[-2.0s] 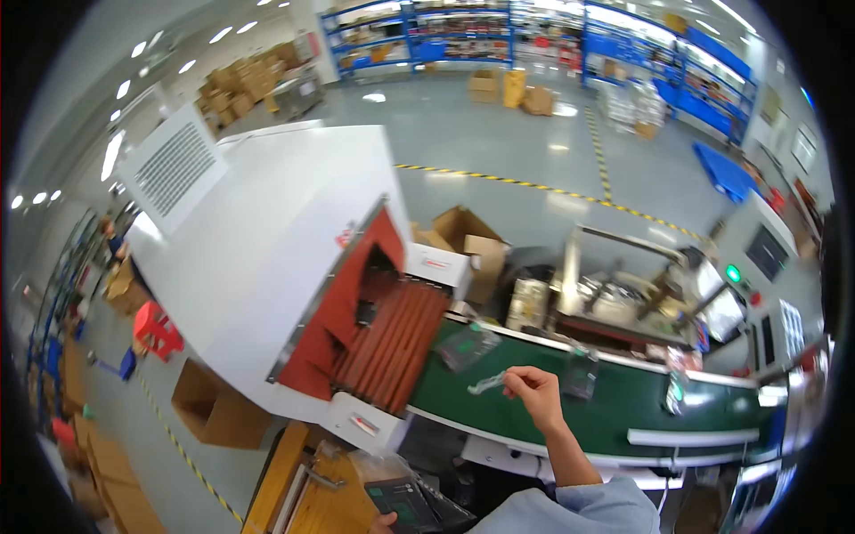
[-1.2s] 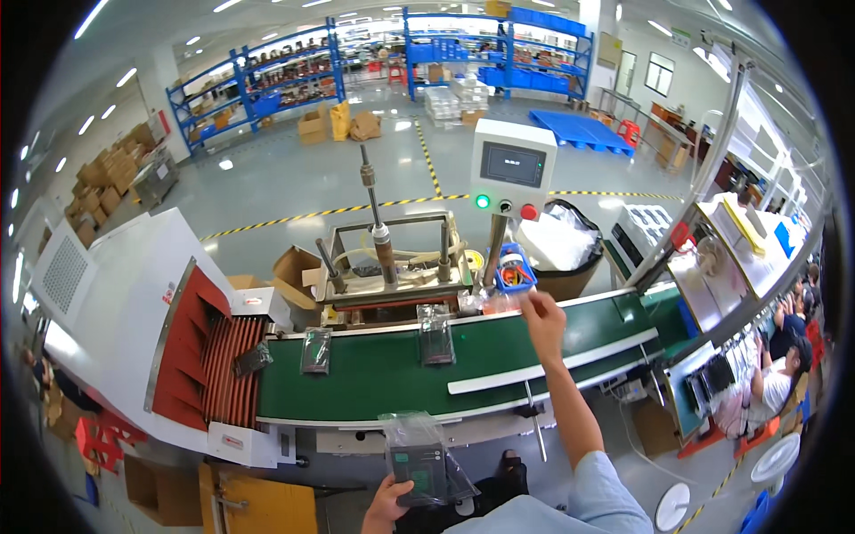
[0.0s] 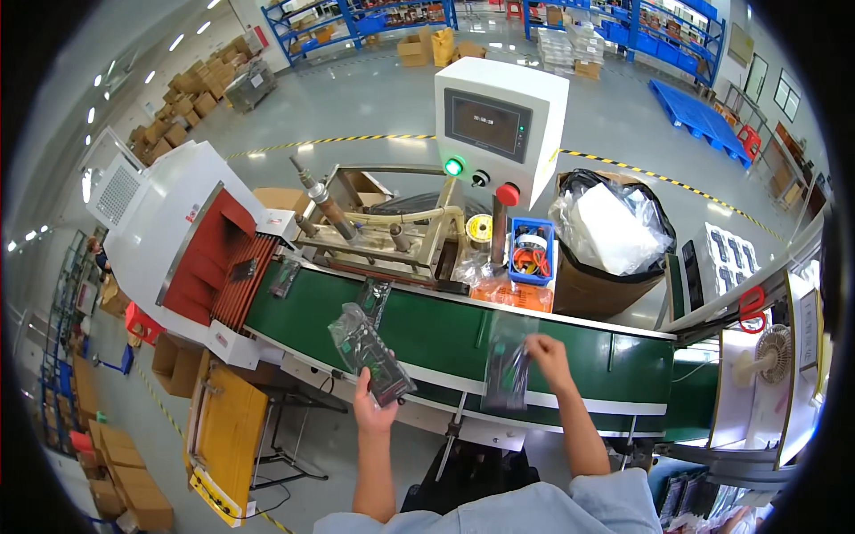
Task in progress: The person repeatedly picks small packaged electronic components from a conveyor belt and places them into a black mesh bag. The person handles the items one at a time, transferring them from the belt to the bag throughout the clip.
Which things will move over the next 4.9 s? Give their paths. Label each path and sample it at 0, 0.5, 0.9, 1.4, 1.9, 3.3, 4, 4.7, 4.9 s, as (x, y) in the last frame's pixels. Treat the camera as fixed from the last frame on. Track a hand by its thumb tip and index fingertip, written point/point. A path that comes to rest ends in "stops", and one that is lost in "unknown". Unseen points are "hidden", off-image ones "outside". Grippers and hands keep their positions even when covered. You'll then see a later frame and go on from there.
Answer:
bagged black component: (508, 371) (505, 340) (266, 270) stops
bagged black component: (374, 360) (418, 427) (450, 414) (465, 426) (478, 439) (329, 283) stops
left hand: (368, 370)/(379, 354) (406, 432)/(417, 413) (429, 431)/(442, 419) (438, 444)/(453, 432) (446, 420)/(457, 411) (499, 432)/(506, 430) (661, 487)/(662, 456) (669, 498)/(670, 477) (677, 492)/(681, 460)
right hand: (529, 344)/(525, 348) (521, 311)/(523, 314) (483, 373)/(470, 379) (516, 381)/(507, 381) (481, 427)/(479, 422) (569, 440)/(567, 437) (657, 512)/(648, 514) (658, 519)/(655, 521) (667, 510)/(662, 518)

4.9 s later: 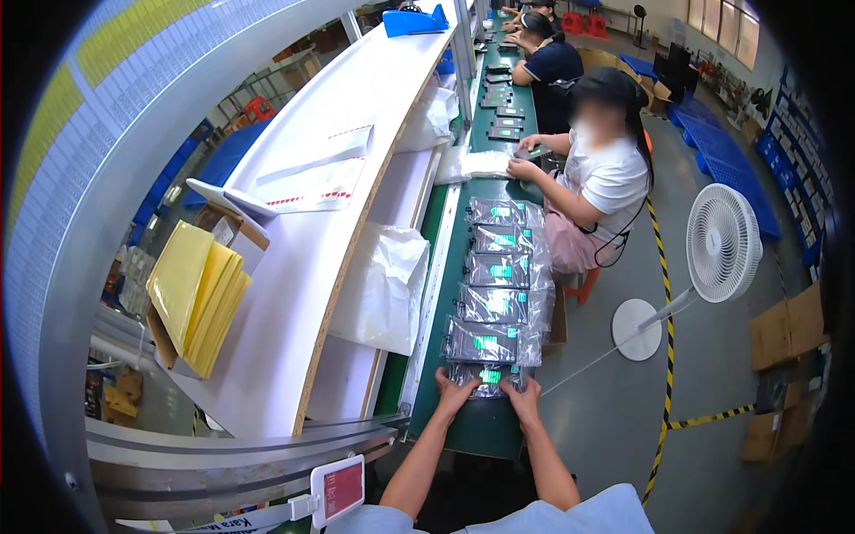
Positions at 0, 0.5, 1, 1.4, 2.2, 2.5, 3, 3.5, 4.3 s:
stack of bagged black components: (489, 379) (474, 415) (445, 446) (444, 443) outside outside outside hidden hidden
left hand: (476, 379)/(441, 368) (459, 426)/(459, 417) (450, 465)/(447, 455) (443, 443)/(431, 433) outside/(422, 531) outside outside unknown
right hand: (502, 385)/(522, 376) (490, 412)/(489, 401) (457, 434)/(473, 403) (450, 449)/(449, 442) (401, 521)/(400, 504) outside outside (270, 517)/(275, 513) outside

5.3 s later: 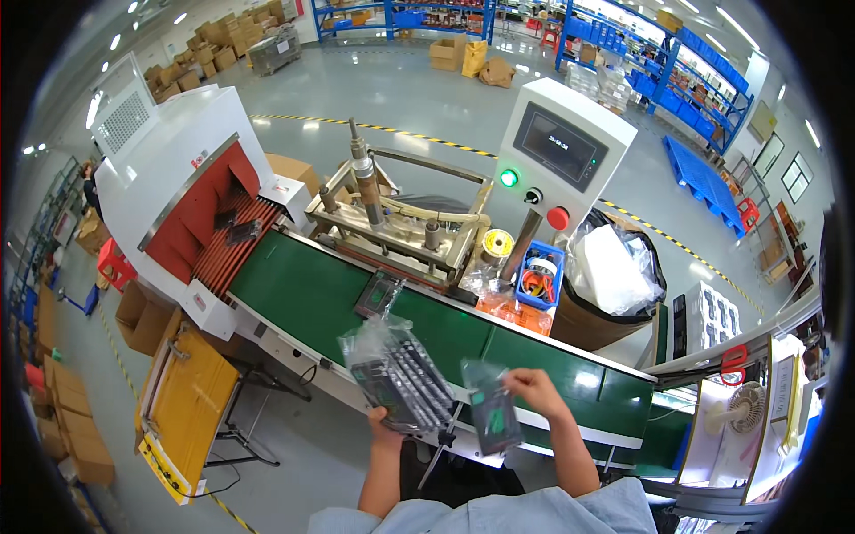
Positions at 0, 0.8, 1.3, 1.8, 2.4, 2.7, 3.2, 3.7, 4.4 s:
stack of bagged black components: (398, 380) (422, 411) (447, 414) (451, 414) (405, 374) (401, 401) (418, 404) (441, 410) (494, 389)
bagged black component: (493, 413) (501, 351) (361, 260) stops
bagged black component: hidden hidden hidden (488, 412) (544, 379) (514, 356) (505, 350) (452, 308) (452, 308)
bagged black component: hidden hidden hidden hidden hidden hidden hidden (479, 409) (557, 420)
left hand: (381, 414)/(393, 381) (395, 439)/(411, 416) (428, 443)/(452, 420) (425, 440)/(444, 419) (382, 399)/(400, 374) (376, 422)/(392, 398) (391, 430)/(408, 409) (424, 432)/(440, 413) (477, 408)/(502, 377)
right hand: (509, 379)/(505, 382) (509, 336)/(517, 334) (493, 359)/(490, 353) (494, 398)/(491, 390) (562, 359)/(556, 361) (534, 335)/(534, 341) (519, 329)/(525, 332) (487, 385)/(481, 384) (579, 405)/(572, 402)

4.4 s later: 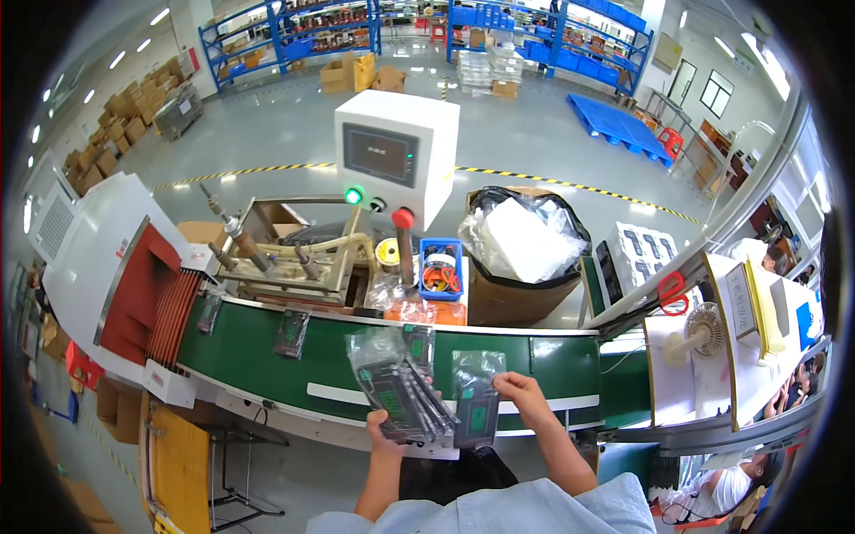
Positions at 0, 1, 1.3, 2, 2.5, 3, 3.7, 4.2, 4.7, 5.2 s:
stack of bagged black components: (398, 391) (397, 430) (415, 420) (436, 390) (448, 412) (459, 409) (434, 389) (419, 399) (425, 413) (446, 418)
bagged black component: (477, 405) (456, 354) (440, 339) stops
bagged black component: hidden hidden hidden (513, 403) (533, 358) (419, 345) stops
bagged black component: hidden hidden hidden hidden hidden hidden (537, 414) (580, 355) (547, 346) (575, 344)
left hand: (384, 412)/(406, 378) (382, 455)/(390, 429) (399, 443)/(413, 421) (429, 406)/(442, 373) (440, 433)/(453, 405) (455, 429)/(465, 410) (431, 410)/(444, 383) (413, 419)/(432, 392) (431, 431)/(437, 409) (445, 438)/(447, 422)
right hand: (499, 384)/(492, 383) (461, 337)/(464, 334) (444, 392)/(436, 388) (531, 373)/(525, 373) (551, 332)/(550, 332) (511, 372)/(503, 368) (511, 394)/(506, 400) (589, 335)/(587, 339) (551, 330)/(551, 333) (488, 387)/(481, 389)

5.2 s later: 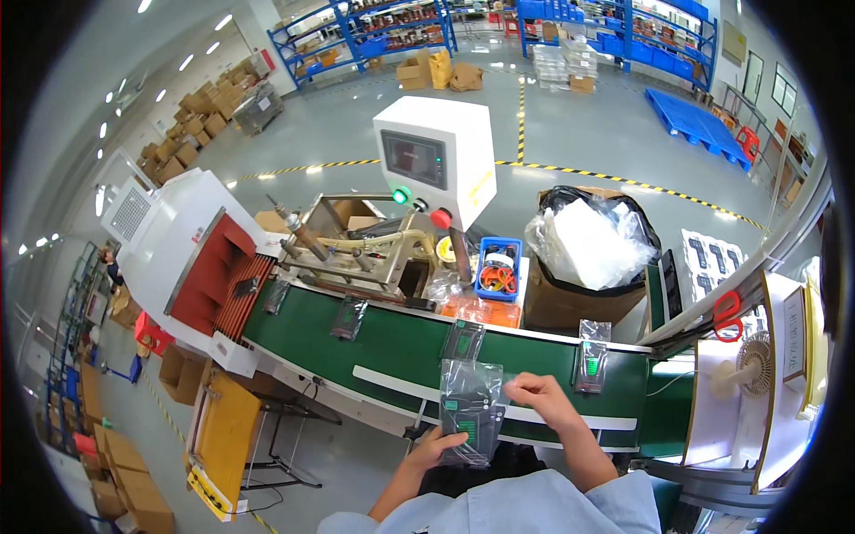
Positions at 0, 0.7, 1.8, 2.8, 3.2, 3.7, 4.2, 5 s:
stack of bagged black components: (470, 417) (480, 417) (436, 404) hidden hidden hidden hidden hidden
bagged black component: hidden hidden (651, 374) (592, 358) stops
bagged black component: hidden hidden hidden (474, 427) (479, 440) (502, 430) (543, 443) (639, 374)
left hand: (463, 436)/(473, 421) (476, 439)/(484, 420) (442, 432)/(447, 405) (466, 441)/(474, 432) (469, 450)/(481, 442) (491, 441)/(504, 436) (530, 441)/(542, 428) (490, 434)/(497, 428)
right hand: (512, 392)/(506, 394) (509, 410)/(502, 406) (666, 349)/(665, 349) (584, 344)/(586, 346) (521, 396)/(522, 398) (525, 427)/(520, 416) (561, 434)/(559, 431) (654, 349)/(652, 351)

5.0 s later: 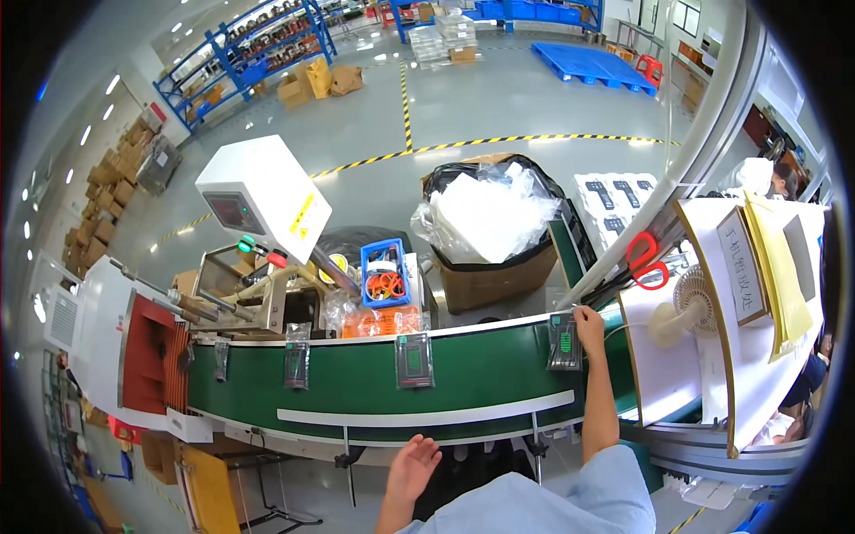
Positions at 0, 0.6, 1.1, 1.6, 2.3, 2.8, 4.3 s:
bagged black component: (564, 342) (497, 340) (492, 349) (529, 378) stops
stack of bagged black components: hidden hidden hidden (687, 454) (678, 457) (676, 463) (657, 522)
left hand: (412, 446)/(418, 439) (388, 471)/(393, 465) (385, 473)/(393, 472) (601, 488)/(602, 469) (677, 441)/(664, 432) (673, 450)/(664, 438) (619, 533)/(620, 484)
right hand: (575, 310)/(576, 312) (514, 314)/(521, 316) (498, 361)/(497, 363) (638, 506)/(636, 503) (678, 470)/(675, 462) (676, 473)/(673, 465) outside/(643, 513)

